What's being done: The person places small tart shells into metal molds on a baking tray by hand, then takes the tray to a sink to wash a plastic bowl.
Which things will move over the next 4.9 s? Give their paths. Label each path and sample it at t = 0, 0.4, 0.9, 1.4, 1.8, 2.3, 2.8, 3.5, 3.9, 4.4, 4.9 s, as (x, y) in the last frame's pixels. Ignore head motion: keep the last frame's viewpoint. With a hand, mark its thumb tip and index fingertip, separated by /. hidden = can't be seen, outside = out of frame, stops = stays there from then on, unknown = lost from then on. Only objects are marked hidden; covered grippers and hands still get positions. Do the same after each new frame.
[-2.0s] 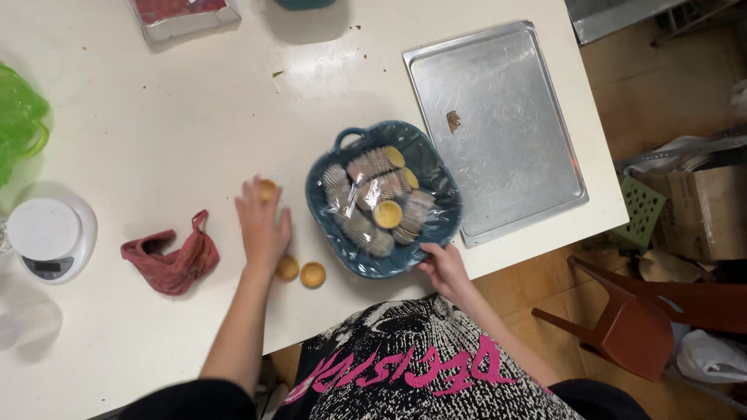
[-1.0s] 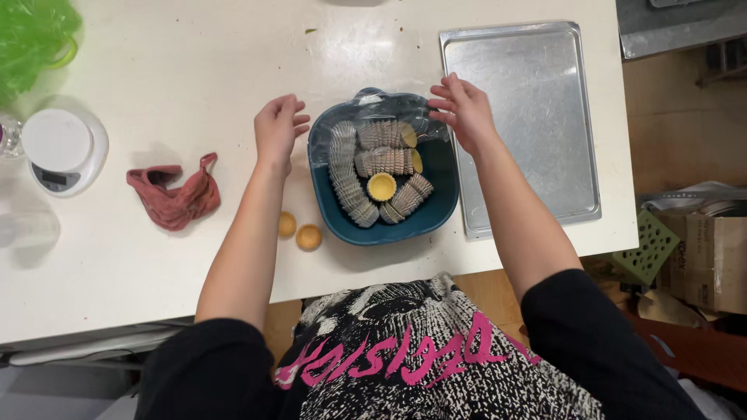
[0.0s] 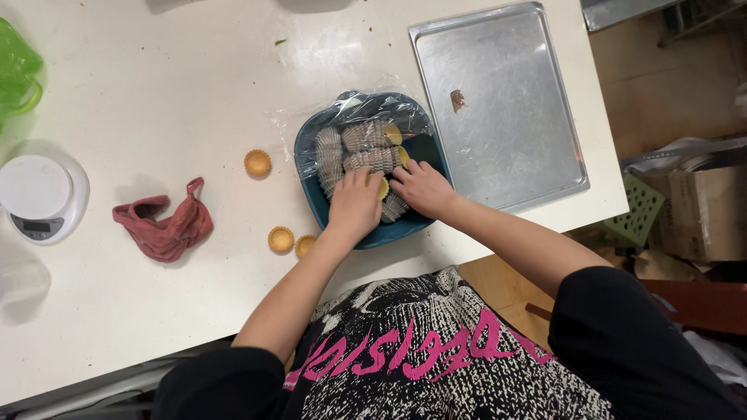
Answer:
stack of tart shells in foil molds: (397, 201) (417, 197) (493, 223) (536, 216) (507, 217) (515, 217) (518, 216) (546, 213) (536, 199) (557, 185) (544, 182)
tart shell in foil mold: hidden hidden hidden hidden (527, 185) (499, 188) stops
tart shell in foil mold: hidden hidden hidden hidden hidden hidden hidden (526, 203) (549, 172) (559, 168) (559, 168)
tart shell in foil mold: hidden hidden hidden hidden hidden hidden hidden hidden hidden (559, 185) (486, 167)
left hand: (378, 203)/(380, 174) (395, 226)/(385, 199) (487, 236)/(474, 214) (533, 242)/(519, 215) (505, 231)/(494, 225) (518, 233)/(493, 217) (515, 232)/(489, 210) (537, 234)/(517, 209) (529, 216)/(507, 196) (544, 205)/(519, 179) (477, 179)/(458, 158)
right hand: (407, 193)/(400, 185) (436, 213)/(423, 181) (500, 250)/(486, 210) (533, 236)/(511, 214) (519, 207)/(501, 192) (502, 222)/(480, 205) (514, 208)/(498, 190) (527, 215)/(512, 203) (532, 196)/(539, 163) (519, 196)/(503, 186) (532, 178)/(514, 178)

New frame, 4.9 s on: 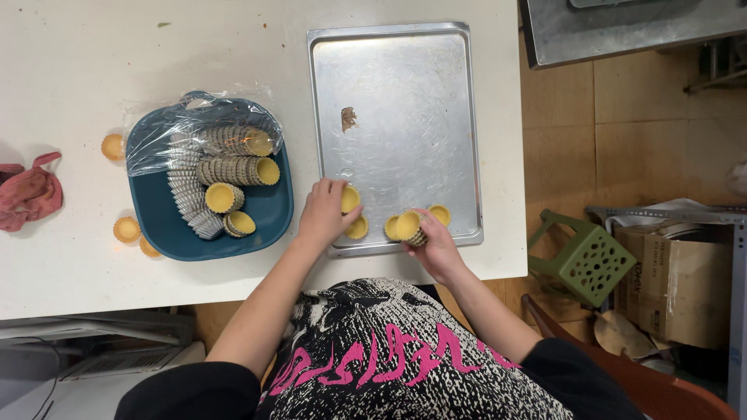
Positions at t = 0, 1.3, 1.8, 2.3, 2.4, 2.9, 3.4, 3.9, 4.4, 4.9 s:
stack of tart shells in foil molds: (410, 229) (401, 230) (400, 219) (418, 200) (414, 202) (404, 219) hidden hidden hidden hidden
tart shell in foil mold: (356, 228) (356, 228) (356, 228) (356, 228) (356, 228) (356, 228) (356, 228) (356, 228) (344, 223) (341, 231)
tart shell in foil mold: (438, 216) (438, 216) (438, 216) (438, 216) (438, 216) (438, 216) (438, 216) (435, 217) (405, 224) (402, 229)
tart shell in foil mold: hidden hidden hidden hidden hidden hidden (416, 184) (414, 180) (414, 180) (401, 200)
left hand: (360, 208)/(344, 182) (409, 251)/(411, 213) (402, 234)/(400, 203) (355, 169)/(349, 136) (380, 184)/(373, 154) (412, 232)/(409, 200) (379, 166)/(377, 150) (383, 183)/(382, 161) (352, 253)/(356, 237) (351, 204)/(345, 181)
right hand: (422, 218)/(408, 214) (414, 218)/(398, 215) (406, 203)/(387, 211) (428, 185)/(408, 187) (426, 187)/(407, 190) (414, 208)/(399, 202) (421, 169)/(408, 178) (439, 196)/(445, 181) (414, 227)/(423, 206) (408, 196)/(404, 179)

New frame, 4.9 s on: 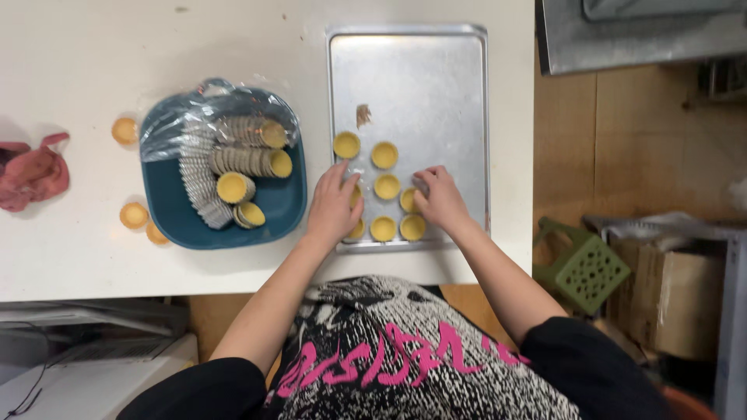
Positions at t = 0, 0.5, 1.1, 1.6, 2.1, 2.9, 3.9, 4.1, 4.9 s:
stack of tart shells in foil molds: (235, 188) (235, 188) (240, 186) (259, 208) (367, 265) (464, 260) (418, 242) (436, 245) (389, 218)
tart shell in foil mold: (345, 146) (351, 165) stops
left hand: (360, 201)/(356, 177) (367, 202)/(364, 182) (264, 196)/(233, 161) (283, 219)/(263, 189) (382, 279)/(381, 245) (467, 256)/(460, 243) (421, 234)/(414, 220) (442, 247)/(434, 228) (393, 213)/(383, 200)
right hand: (416, 197)/(413, 179) (392, 197)/(389, 186) (376, 204)/(375, 183) (342, 227)/(343, 208) (385, 246)/(373, 239) (468, 236)/(452, 254) (445, 224)/(444, 213) (445, 230)/(430, 223) (474, 215)/(460, 223)

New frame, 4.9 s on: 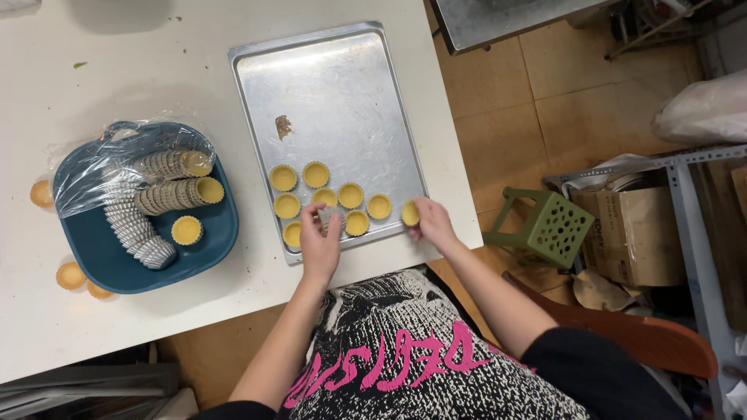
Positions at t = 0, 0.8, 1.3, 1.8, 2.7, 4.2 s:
stack of tart shells in foil molds: (328, 219) (381, 217) (383, 216) (353, 190) hidden hidden
tart shell in foil mold: hidden hidden hidden (397, 180) (376, 181) (377, 195)
left hand: (336, 215)/(324, 205) (388, 216)/(382, 200) (391, 217)/(384, 202) (360, 182)/(352, 175) (353, 174)/(346, 149) (205, 244)/(175, 231)
right hand: (421, 200)/(411, 210) (391, 207)/(379, 224) (399, 206)/(385, 216) (404, 165)/(394, 174) (379, 174)/(371, 159) (320, 224)/(319, 215)

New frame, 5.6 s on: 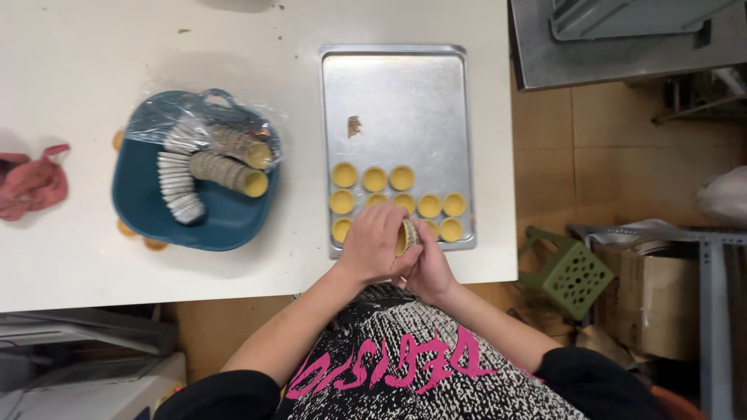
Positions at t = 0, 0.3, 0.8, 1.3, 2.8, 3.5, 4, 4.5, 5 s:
short stack of tart shells in foil molds: (405, 237) (446, 234) hidden hidden hidden hidden hidden hidden hidden
long stack of tart shells in foil molds: (228, 174) (228, 174) (228, 174) (228, 174) (228, 174) (237, 174) (281, 222) (365, 237) (398, 205)
tart shell in foil mold: hidden hidden (460, 187) (446, 174) stops
tart shell in foil mold: hidden hidden hidden hidden hidden hidden hidden (392, 227) (442, 145)
left hand: (421, 244)/(404, 214) (463, 241)/(446, 214) (431, 182)/(419, 158) (399, 186)/(390, 163) (240, 200)/(248, 168) (249, 196)/(236, 156) (298, 241)/(291, 203) (383, 252)/(371, 225) (413, 211)/(401, 200)
right hand: (429, 220)/(393, 225) (453, 225)/(435, 242) (461, 171)/(447, 188) (452, 169)/(451, 164) (313, 224)/(311, 215) (316, 220)/(314, 213) (293, 213)/(286, 199) (396, 227)/(395, 237) (437, 158)/(451, 129)

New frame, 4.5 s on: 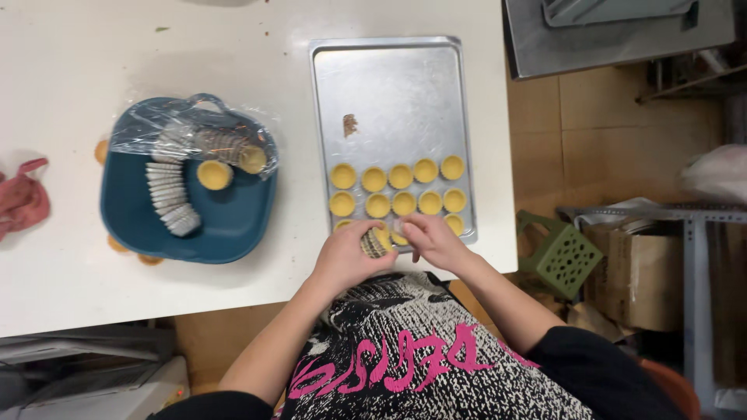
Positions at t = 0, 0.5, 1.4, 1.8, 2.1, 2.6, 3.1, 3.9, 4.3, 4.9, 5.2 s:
long stack of tart shells in foil molds: (375, 241) (404, 206) (390, 185) (389, 181) (381, 182) (350, 179) (359, 185) (336, 164) (341, 168) (328, 217) (332, 191)
tart shell in foil mold: (399, 229) (444, 141) stops
tart shell in foil mold: hidden hidden hidden hidden hidden hidden hidden hidden hidden (367, 145) (351, 140)
left hand: (393, 255)/(378, 227) (418, 211)/(405, 199) (409, 193)/(395, 182) (405, 196)/(388, 169) (396, 199)/(379, 170) (375, 187)/(345, 163) (383, 193)/(360, 168) (337, 155)/(334, 152) (341, 163)/(333, 160) (325, 206)/(328, 203) (318, 181)/(325, 176)
right hand: (402, 227)/(401, 237) (438, 154)/(451, 123) (416, 162)/(418, 133) (393, 185)/(399, 191) (389, 187)/(387, 191) (392, 157)/(385, 129) (372, 185)/(363, 177) (349, 154)/(345, 152) (354, 165)/(350, 166) (370, 158)/(358, 134) (353, 158)/(341, 130)

